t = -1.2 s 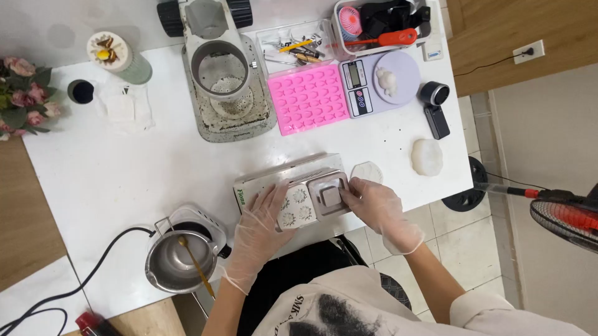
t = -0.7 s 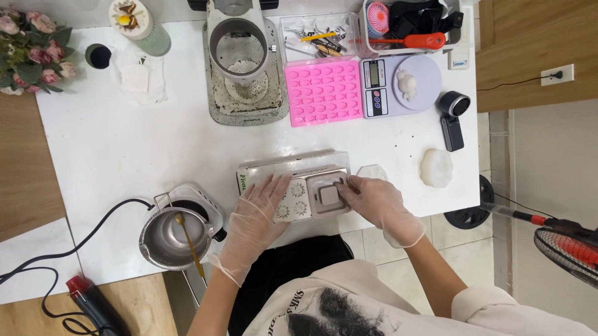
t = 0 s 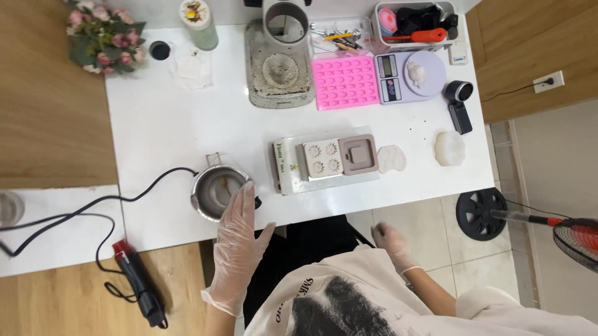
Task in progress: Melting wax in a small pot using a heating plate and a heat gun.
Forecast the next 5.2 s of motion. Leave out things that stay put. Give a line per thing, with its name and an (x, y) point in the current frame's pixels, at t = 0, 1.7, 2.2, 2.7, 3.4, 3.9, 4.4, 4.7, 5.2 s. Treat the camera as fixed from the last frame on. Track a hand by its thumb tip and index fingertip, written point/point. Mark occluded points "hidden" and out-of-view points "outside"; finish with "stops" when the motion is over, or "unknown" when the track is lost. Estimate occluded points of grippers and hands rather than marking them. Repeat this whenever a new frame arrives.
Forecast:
white four-cavity flower mold: (323, 159) (323, 159) (323, 159) (323, 159) (323, 159) (323, 159) (323, 159) (315, 144) (342, 104)
left hand: (272, 224)/(249, 184) (222, 255)/(185, 234) (240, 245)/(213, 233) (252, 253)/(213, 238) (244, 274)/(205, 264) (240, 267)/(202, 257) (265, 236)/(234, 225) (274, 230)/(244, 213) (249, 250)/(215, 237)

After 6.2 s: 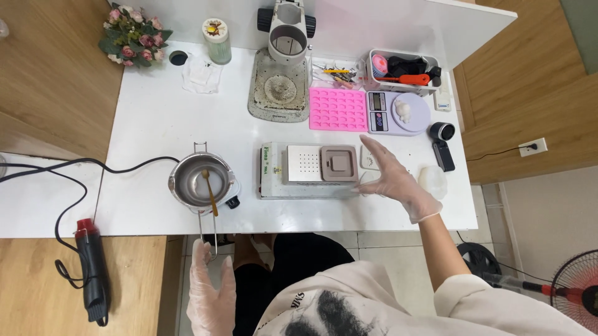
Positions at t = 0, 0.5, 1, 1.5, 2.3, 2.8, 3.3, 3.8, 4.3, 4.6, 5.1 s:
taupe square silicone mold: (338, 163) (333, 175) (305, 174) (310, 186) stops
small steel melting pot with wire handle: (201, 181) (201, 181) (201, 181) (201, 181) (207, 194) (210, 196) (208, 192) stops
long gold stirring spoon: (211, 192) (211, 192) (211, 192) (211, 192) (219, 195) (221, 177) stops
left hand: (228, 264)/(197, 242) (235, 276)/(200, 257) (224, 300)/(181, 290) (231, 280)/(201, 269) (235, 233)/(201, 224) (228, 231)/(199, 225) (228, 229)/(201, 220) stops
right hand: (360, 173)/(370, 131) (336, 193)/(333, 145) (311, 191)/(307, 144) (274, 176)/(277, 158) (217, 209)/(214, 198) (224, 171)/(222, 171) (227, 165)/(229, 167) (222, 167)/(227, 168) stops

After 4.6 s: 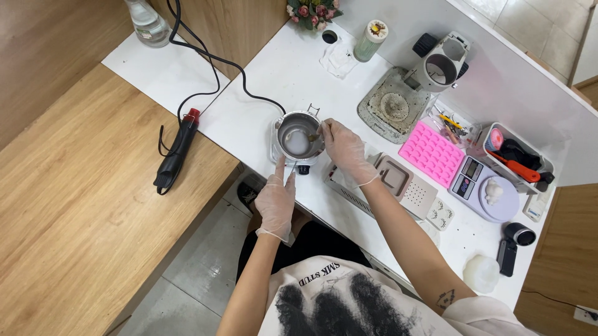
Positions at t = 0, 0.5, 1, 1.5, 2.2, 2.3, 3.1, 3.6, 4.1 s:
left hand: (293, 176)/(280, 154) (294, 176)/(280, 155) (294, 175)/(280, 155) (294, 176)/(280, 156) (296, 178)/(282, 157) (295, 177)/(282, 156) (302, 178)/(286, 159) (307, 179)/(299, 190) (307, 179)/(299, 193)

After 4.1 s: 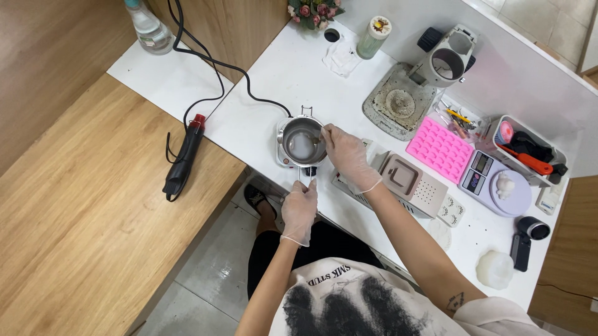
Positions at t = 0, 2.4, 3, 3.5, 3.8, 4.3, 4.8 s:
small steel melting pot with wire handle: (304, 141) (309, 155) (314, 152) (314, 148) stops
long gold stirring spoon: (323, 137) (333, 134) (328, 145) (330, 152) stops
left hand: (314, 182)/(307, 196) (291, 180)/(274, 172) (297, 188)/(291, 166) (292, 186)/(286, 164) stops
right hand: (323, 131)/(327, 133) (342, 119)/(334, 126) (342, 138)/(335, 138) (339, 147)/(331, 149) (341, 145)/(333, 147) (343, 147)/(335, 148) (340, 139)/(331, 146)

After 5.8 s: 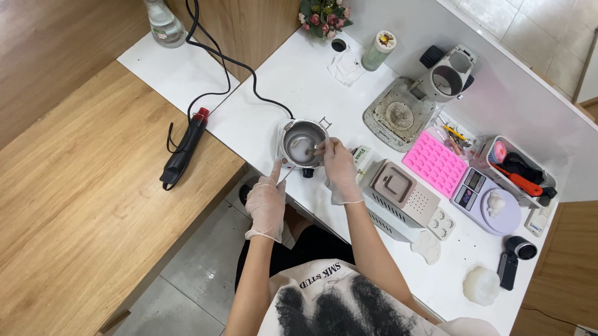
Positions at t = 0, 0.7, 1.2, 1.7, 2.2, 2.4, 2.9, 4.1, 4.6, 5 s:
long gold stirring spoon: (320, 148) (325, 139) (328, 137) (329, 134) (326, 135) (323, 152) (325, 148) (320, 152) stops
right hand: (331, 136)/(323, 142) (333, 132)/(324, 140) (334, 129)/(324, 138) (335, 129)/(324, 137) (334, 129)/(323, 136) (327, 142)/(316, 150) (326, 141)/(316, 149) (324, 142)/(314, 148) (327, 144)/(325, 145) (320, 149)/(321, 149)

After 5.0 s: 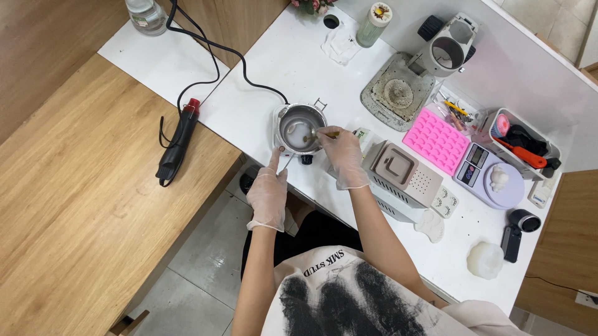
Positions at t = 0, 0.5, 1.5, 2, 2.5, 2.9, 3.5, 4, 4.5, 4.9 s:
long gold stirring spoon: (320, 136) (315, 137) (312, 130) (311, 129) (309, 124) (309, 125) (313, 129) (309, 128) (311, 134) (311, 137)
right hand: (319, 134)/(319, 133) (318, 139)/(323, 137) (318, 130)/(317, 132) (317, 127)/(317, 129) (313, 128)/(313, 128) (313, 128)/(313, 128) (316, 136)/(315, 135) (314, 136)/(305, 132) (319, 138)/(310, 140) (319, 141)/(310, 143)

